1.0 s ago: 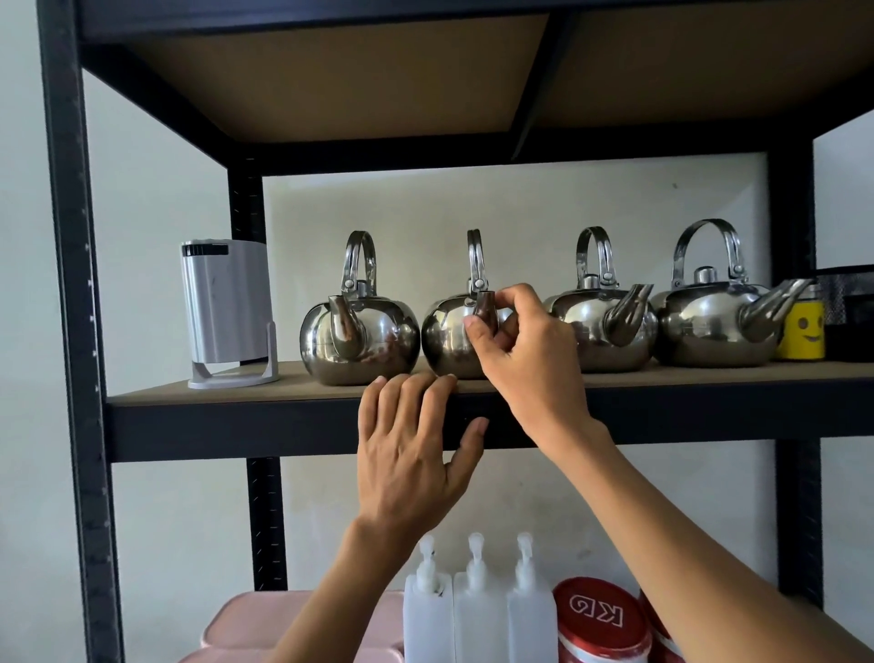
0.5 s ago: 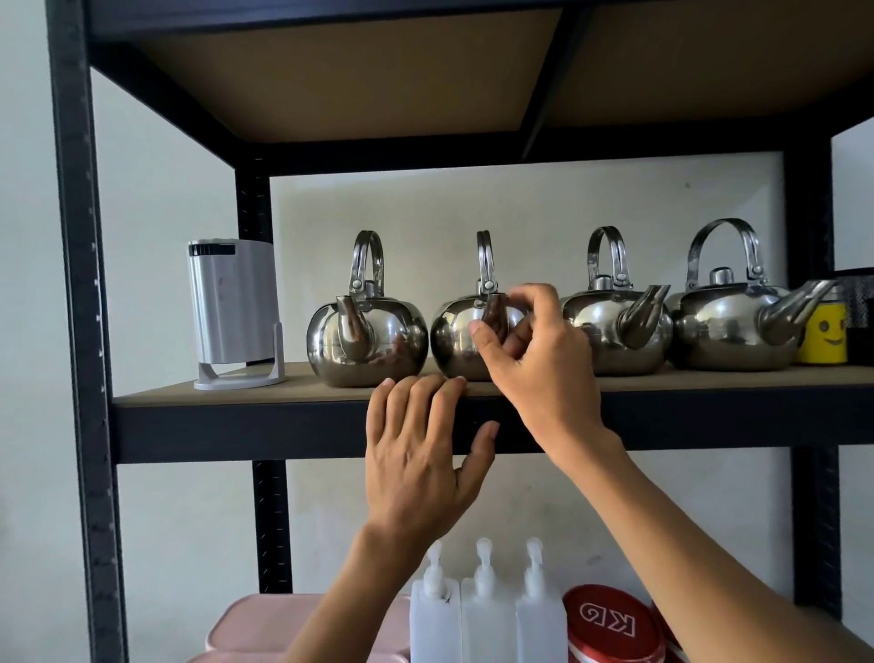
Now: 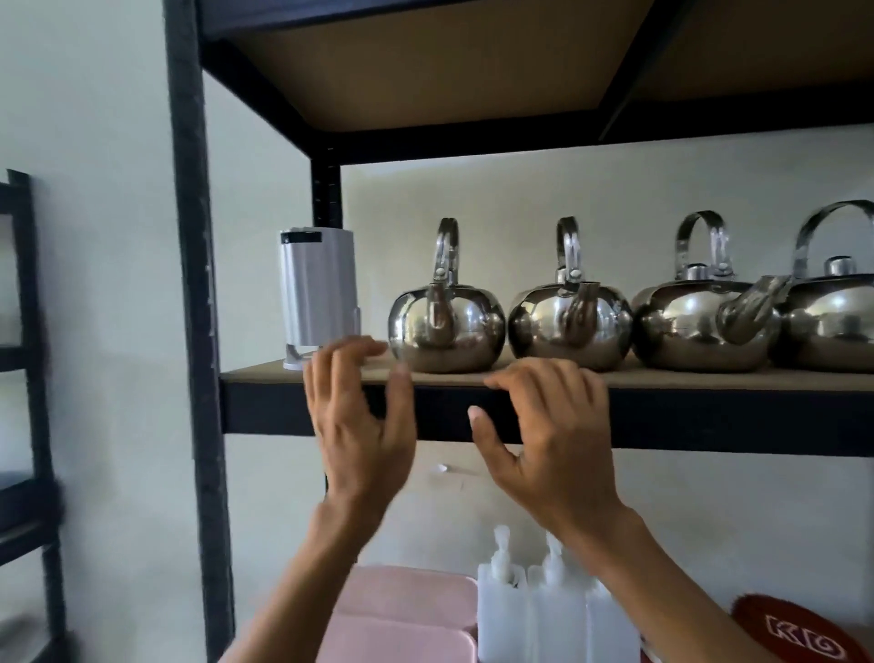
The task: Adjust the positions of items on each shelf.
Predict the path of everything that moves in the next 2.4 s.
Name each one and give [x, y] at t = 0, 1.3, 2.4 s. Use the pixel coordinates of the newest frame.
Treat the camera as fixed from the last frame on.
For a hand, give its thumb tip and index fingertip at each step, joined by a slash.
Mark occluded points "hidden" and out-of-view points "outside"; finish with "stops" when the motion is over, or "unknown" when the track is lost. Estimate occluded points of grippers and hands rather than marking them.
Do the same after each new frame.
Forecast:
white portable projector: [320, 297] [333, 297] [345, 296]
left hand: [393, 362]/[382, 347] [373, 318]/[316, 295] [381, 314]/[319, 298]
right hand: [480, 399]/[495, 386] [428, 410]/[450, 387] [431, 413]/[450, 386]

